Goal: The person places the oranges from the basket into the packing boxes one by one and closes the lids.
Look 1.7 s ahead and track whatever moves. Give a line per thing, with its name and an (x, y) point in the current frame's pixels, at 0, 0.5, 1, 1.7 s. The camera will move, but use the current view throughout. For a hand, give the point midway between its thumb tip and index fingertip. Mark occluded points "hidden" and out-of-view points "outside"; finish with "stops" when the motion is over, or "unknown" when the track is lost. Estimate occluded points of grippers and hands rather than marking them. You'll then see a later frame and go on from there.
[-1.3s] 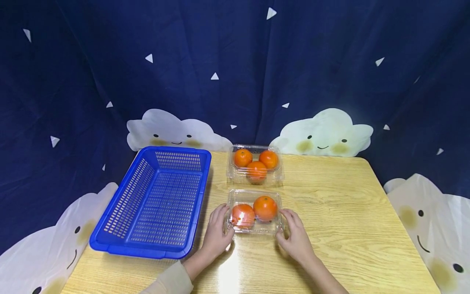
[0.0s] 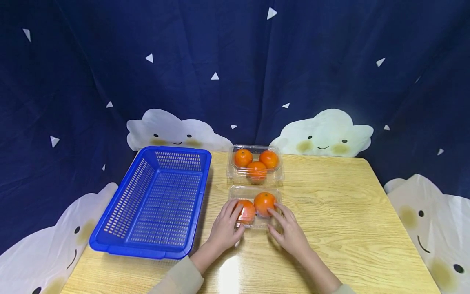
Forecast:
left hand: (244, 214) (245, 209) (246, 205) (246, 204)
right hand: (270, 218) (271, 212) (270, 209) (271, 207)

